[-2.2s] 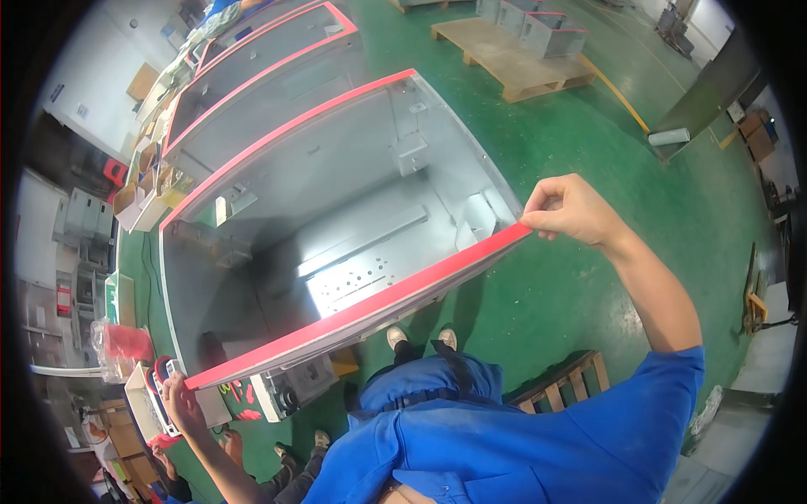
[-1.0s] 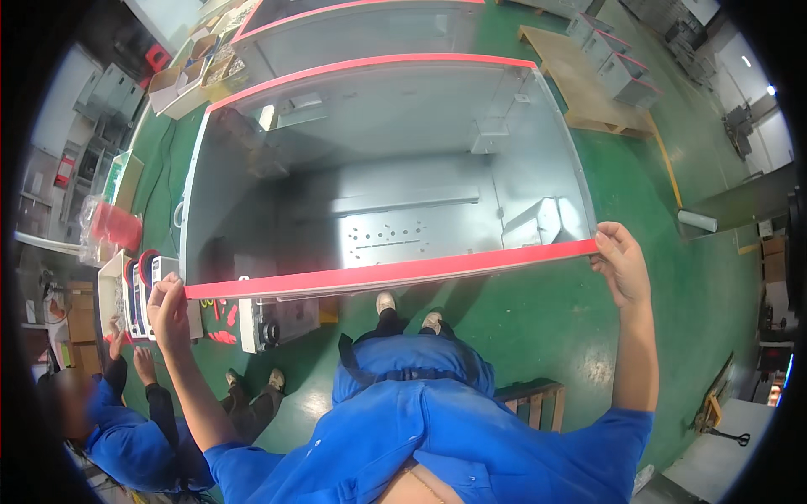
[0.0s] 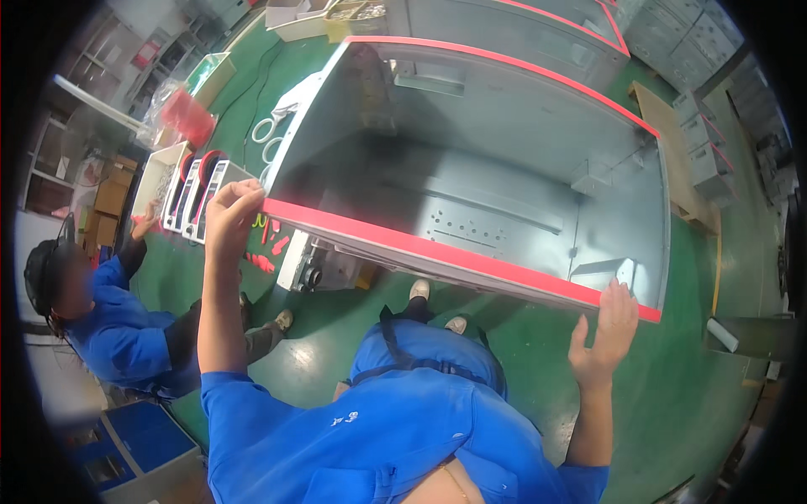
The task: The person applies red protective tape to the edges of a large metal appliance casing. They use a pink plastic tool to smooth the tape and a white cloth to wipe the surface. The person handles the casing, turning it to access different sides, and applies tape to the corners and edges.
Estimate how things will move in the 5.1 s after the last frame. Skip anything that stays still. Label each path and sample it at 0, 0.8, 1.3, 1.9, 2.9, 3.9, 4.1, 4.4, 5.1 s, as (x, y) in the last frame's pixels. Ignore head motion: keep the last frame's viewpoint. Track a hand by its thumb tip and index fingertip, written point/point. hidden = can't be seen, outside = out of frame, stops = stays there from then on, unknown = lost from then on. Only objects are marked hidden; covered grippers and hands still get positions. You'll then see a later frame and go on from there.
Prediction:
long red tape strip: (464, 260) (425, 249) (408, 245) (407, 244) (430, 248) (409, 226) (421, 233) (439, 250) (439, 250)
left hand: (255, 197)/(249, 201) (264, 196)/(256, 199) (264, 195)/(256, 201) (266, 196)/(260, 200) (261, 193)/(254, 197) (187, 131)/(183, 138) (209, 148)/(204, 154) (249, 186)/(245, 190) (258, 193)/(252, 199)
right hand: (588, 319)/(607, 289) (530, 300)/(544, 264) (503, 286)/(510, 253) (502, 289)/(509, 253) (520, 291)/(546, 255) (531, 291)/(535, 260) (531, 291)/(535, 259) (528, 292)/(533, 261) (510, 292)/(520, 257)

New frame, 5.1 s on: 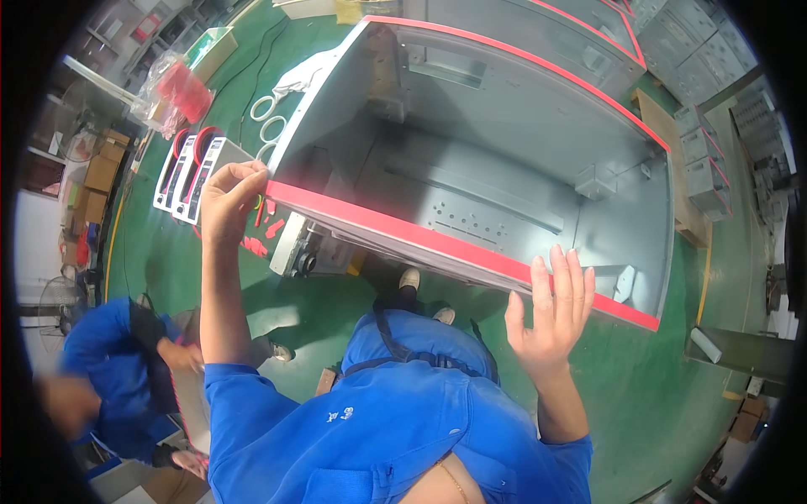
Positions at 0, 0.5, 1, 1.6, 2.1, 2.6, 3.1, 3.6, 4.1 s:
long red tape strip: (462, 249) (458, 248) (453, 239) (438, 221) (443, 215) (446, 214) (446, 215) (597, 282) (597, 282)
left hand: (260, 174)/(253, 180) (265, 177)/(259, 180) (269, 178)/(264, 179) (274, 176)/(269, 179) (278, 176)/(272, 181) (280, 177)/(275, 184) (276, 176)/(265, 149) (274, 171)/(278, 164) (288, 142)/(312, 121)
right hand: (522, 294)/(536, 260) (506, 291)/(515, 259) (508, 290)/(519, 258) (424, 269)/(421, 228) (427, 264)/(423, 224) (431, 263)/(423, 222) (428, 258)/(425, 220) (271, 225)/(267, 192) (581, 315)/(606, 293)

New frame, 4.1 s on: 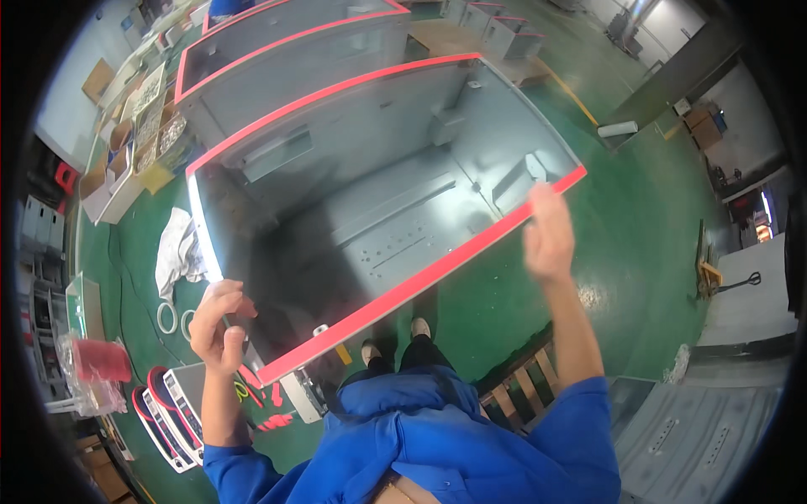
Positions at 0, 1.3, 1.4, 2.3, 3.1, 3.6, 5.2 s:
large grey metal casing: (372, 208) (394, 196) (397, 199) (403, 192) stops
short red tape strip: hidden hidden hidden (227, 443) (350, 442) (402, 353) (371, 284)
left hand: (241, 329)/(239, 295) (370, 386)/(371, 374) (361, 395)/(361, 384) (230, 446)/(231, 445) (330, 446)/(326, 433) (310, 369)/(311, 354) (236, 220)/(236, 221)
right hand: (535, 221)/(534, 192) (487, 333)/(488, 302) (480, 352)/(482, 322) (350, 433)/(331, 421) (398, 442)/(392, 439) (517, 336)/(516, 316) (491, 320)/(496, 322)

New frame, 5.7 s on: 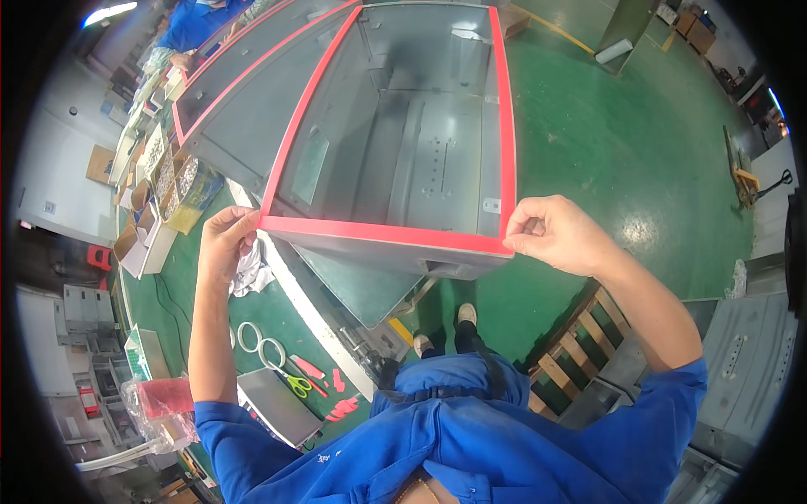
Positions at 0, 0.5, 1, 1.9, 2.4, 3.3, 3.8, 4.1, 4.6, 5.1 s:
left hand: (254, 214)/(256, 217) (254, 215)/(255, 217) (256, 214)/(256, 216) (262, 209)/(263, 211) (272, 203)/(271, 206) (275, 208)/(272, 208) (273, 209)/(272, 209) (273, 209)/(271, 209) (270, 212)/(271, 211) (263, 214)/(261, 213)
right hand: (509, 242)/(514, 241) (512, 242)/(515, 243) (516, 237)/(518, 219) (517, 241)/(525, 221) (528, 235)/(534, 217) (528, 234)/(534, 216) (523, 235)/(529, 208) (522, 234)/(528, 209) (519, 238)/(524, 203) (513, 242)/(502, 234)

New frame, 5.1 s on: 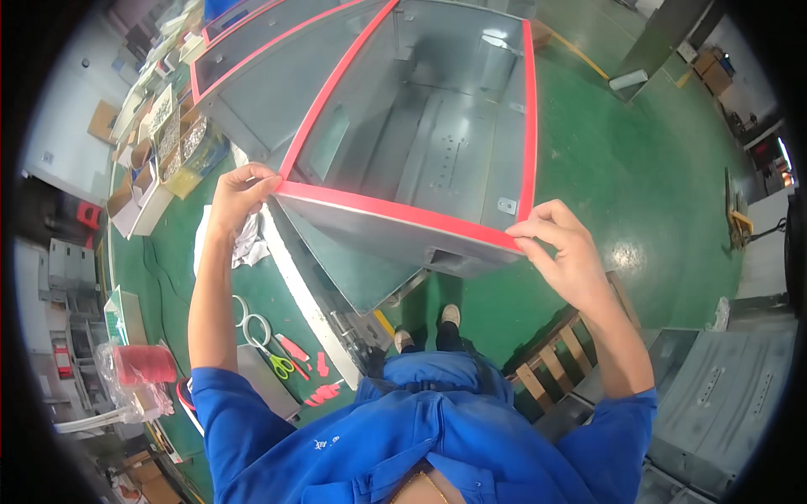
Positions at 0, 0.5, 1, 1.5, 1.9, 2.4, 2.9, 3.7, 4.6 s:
left hand: (276, 182)/(274, 181) (276, 180)/(272, 179) (275, 180)/(271, 179) (273, 181)/(271, 178) (272, 181)/(271, 178) (273, 181)/(271, 179) (272, 181)/(270, 179) (288, 181)/(289, 169) (274, 180)/(282, 175)
right hand: (526, 241)/(517, 232) (528, 235)/(519, 229) (524, 235)/(518, 230) (524, 237)/(519, 233) (522, 238)/(519, 233) (528, 233)/(528, 224) (520, 234)/(529, 209) (533, 262)/(535, 237) (545, 252)/(530, 245)

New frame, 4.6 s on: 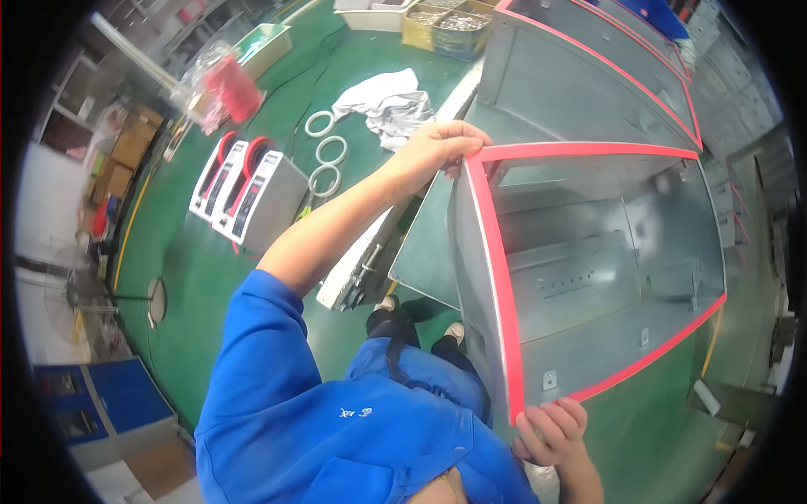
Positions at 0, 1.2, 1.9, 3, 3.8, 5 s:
large grey metal casing: (586, 265) (591, 280) (591, 280) (591, 280) (585, 237) (599, 235)
short red tape strip: (504, 280) (506, 304) stops
left hand: (478, 143)/(486, 146) (467, 277)/(500, 263) (458, 212)/(490, 187) (507, 414)/(523, 405) (452, 331)/(464, 313) (442, 209)/(428, 175)
right hand: (522, 434)/(524, 420) (492, 182)/(464, 193) (613, 271)/(574, 240) (426, 177)/(419, 136) (559, 301)/(555, 262) (603, 317)/(612, 269)

